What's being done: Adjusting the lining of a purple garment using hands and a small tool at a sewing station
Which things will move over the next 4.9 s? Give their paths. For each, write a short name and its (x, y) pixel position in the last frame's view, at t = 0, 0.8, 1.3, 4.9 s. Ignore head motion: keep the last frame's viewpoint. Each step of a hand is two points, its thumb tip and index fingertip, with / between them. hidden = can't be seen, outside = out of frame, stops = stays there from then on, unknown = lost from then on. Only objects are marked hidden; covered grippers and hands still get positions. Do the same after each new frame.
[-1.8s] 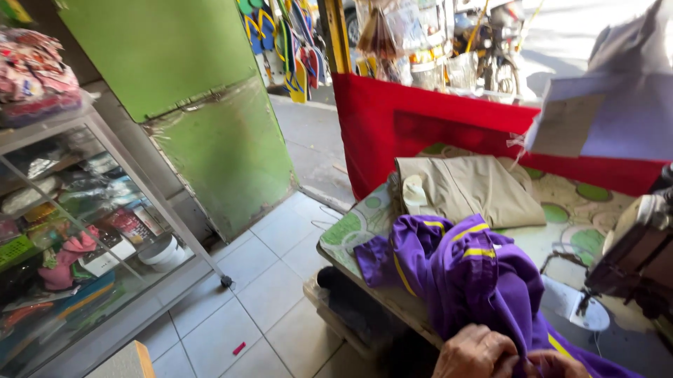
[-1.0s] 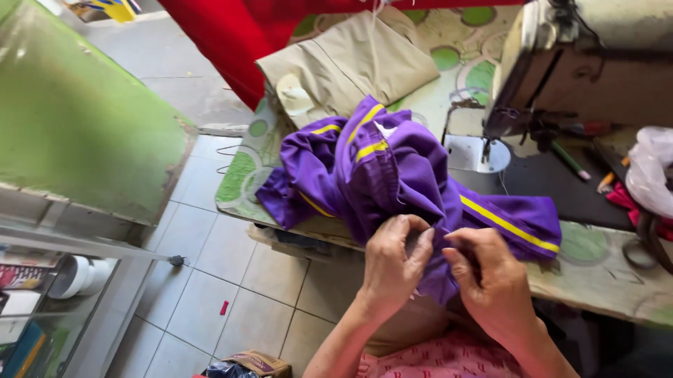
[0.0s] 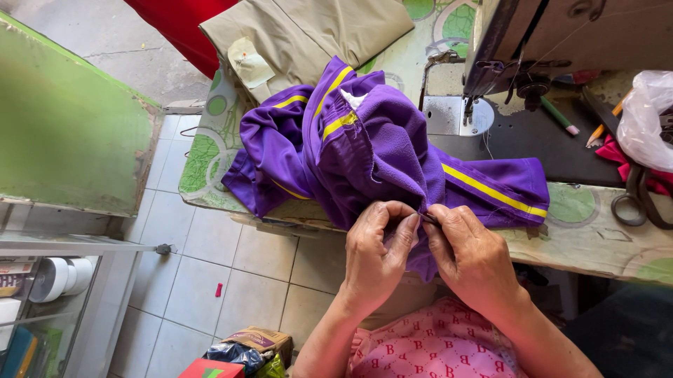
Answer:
purple track pants with yellow stripes: (370, 160) (370, 160) (369, 161) (388, 158)
red-handled thread snips: (429, 218) (447, 222) (459, 225) hidden
left hand: (412, 218)/(412, 219) (413, 222)/(412, 222) (416, 220)/(417, 224) (427, 224)/(423, 227)
right hand: (428, 227)/(429, 209) (431, 229)/(430, 211) (437, 214)/(440, 218) (448, 214)/(447, 202)

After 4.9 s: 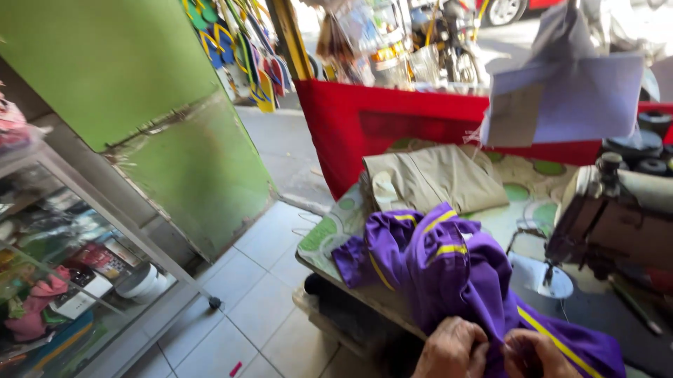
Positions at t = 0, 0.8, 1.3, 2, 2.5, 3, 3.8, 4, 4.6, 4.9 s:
red-handled thread snips: hidden hidden (497, 343) (515, 353) (526, 347) (514, 345) (497, 341) (497, 342) (522, 360) (521, 354)
left hand: (484, 340)/(481, 340) (486, 325)/(485, 329) (486, 328)/(486, 330) (483, 332)/(482, 333) (479, 329)/(479, 334) (487, 326)/(483, 327) (485, 326)/(483, 328) (487, 324)/(486, 327) (484, 330)/(486, 329) (476, 331)/(481, 336)
right hand: (506, 354)/(507, 341) (497, 351)/(503, 342) (496, 351)/(500, 339) (493, 347)/(507, 337) (505, 336)/(509, 333) (499, 356)/(501, 343) (495, 349)/(500, 336) (494, 347)/(495, 334) (496, 344)/(502, 334) (499, 341)/(507, 337)

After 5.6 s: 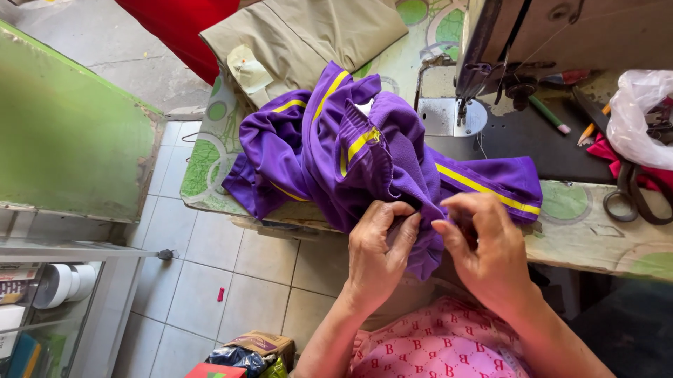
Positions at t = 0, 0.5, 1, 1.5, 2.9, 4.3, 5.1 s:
red-handled thread snips: hidden hidden (432, 220) (430, 221) (470, 206) (431, 223) (471, 219)
left hand: (416, 215)/(414, 212) (414, 220)/(415, 220) (418, 222)/(417, 222) (416, 221)/(416, 222) (411, 227)/(410, 225) (417, 223)/(415, 223) (411, 228)/(409, 232)
right hand: (438, 219)/(446, 203) (430, 228)/(431, 212) (431, 229)/(435, 212) (431, 230)/(433, 211) (440, 204)/(449, 199) (431, 231)/(435, 215) (447, 215)/(450, 211)

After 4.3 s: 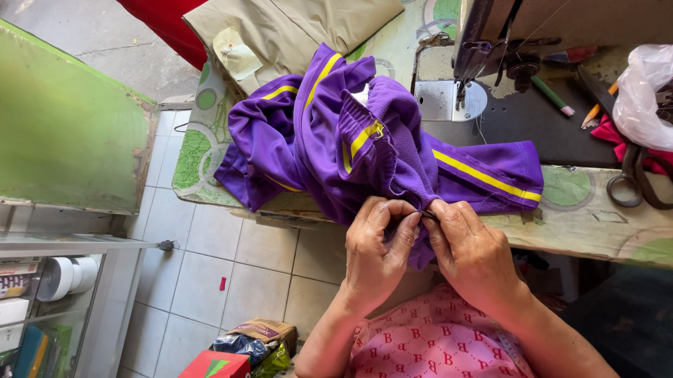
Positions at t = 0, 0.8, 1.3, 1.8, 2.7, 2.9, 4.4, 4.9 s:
red-handled thread snips: (428, 214) (470, 209) (474, 216) (429, 211) (427, 213) (425, 215) (457, 217) (443, 215)
right hand: (428, 222)/(433, 205) (444, 205)/(448, 201) (445, 200)/(453, 195) (430, 219)/(431, 205) (427, 221)/(431, 204) (426, 221)/(429, 205) (436, 208)/(439, 207) (433, 223)/(434, 207)

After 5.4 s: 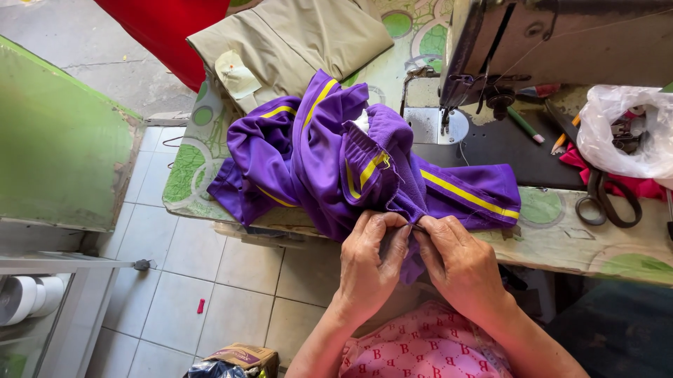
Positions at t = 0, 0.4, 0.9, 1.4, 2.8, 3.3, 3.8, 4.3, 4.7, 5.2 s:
purple track pants with yellow stripes: (355, 168) (356, 168) (351, 171) (349, 172) (349, 174) (349, 173) (346, 174) (346, 179) (347, 187) (351, 196)
red-handled thread snips: (419, 228) (437, 238) (466, 254) (460, 249) hidden hidden hidden (472, 229) (546, 202) (554, 275)
left hand: (404, 229)/(403, 224) (400, 233)/(403, 228) (402, 241)/(402, 239) (403, 232)/(403, 224) (403, 233)/(401, 235) (402, 238)/(401, 237) (401, 247)/(401, 250) (366, 240)/(364, 237) (363, 273)/(363, 266) (384, 249)/(383, 236)
right hand: (419, 236)/(419, 221) (416, 239)/(416, 222) (414, 235)/(420, 236) (420, 227)/(426, 228) (415, 239)/(415, 224) (421, 238)/(416, 232) (436, 220)/(431, 216) (459, 222)/(458, 208) (547, 212)/(548, 182) (441, 265)/(436, 244)

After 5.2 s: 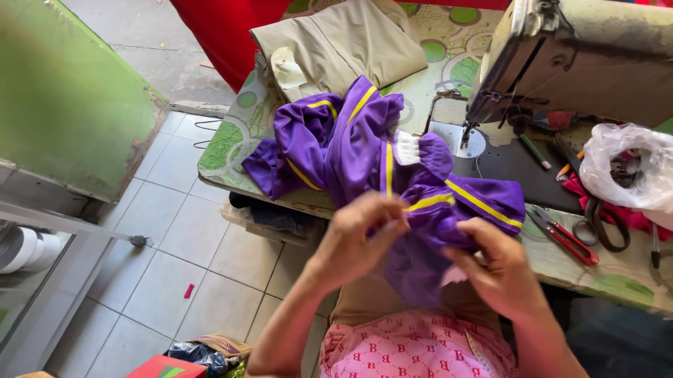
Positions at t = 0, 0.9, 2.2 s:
purple track pants with yellow stripes: (379, 178) (334, 114) (372, 154)
left hand: (403, 223)/(404, 212) (106, 6)/(101, 20) (369, 197)/(363, 195)
right hand: (446, 253)/(444, 234) (511, 85)/(505, 74) (408, 253)/(408, 229)

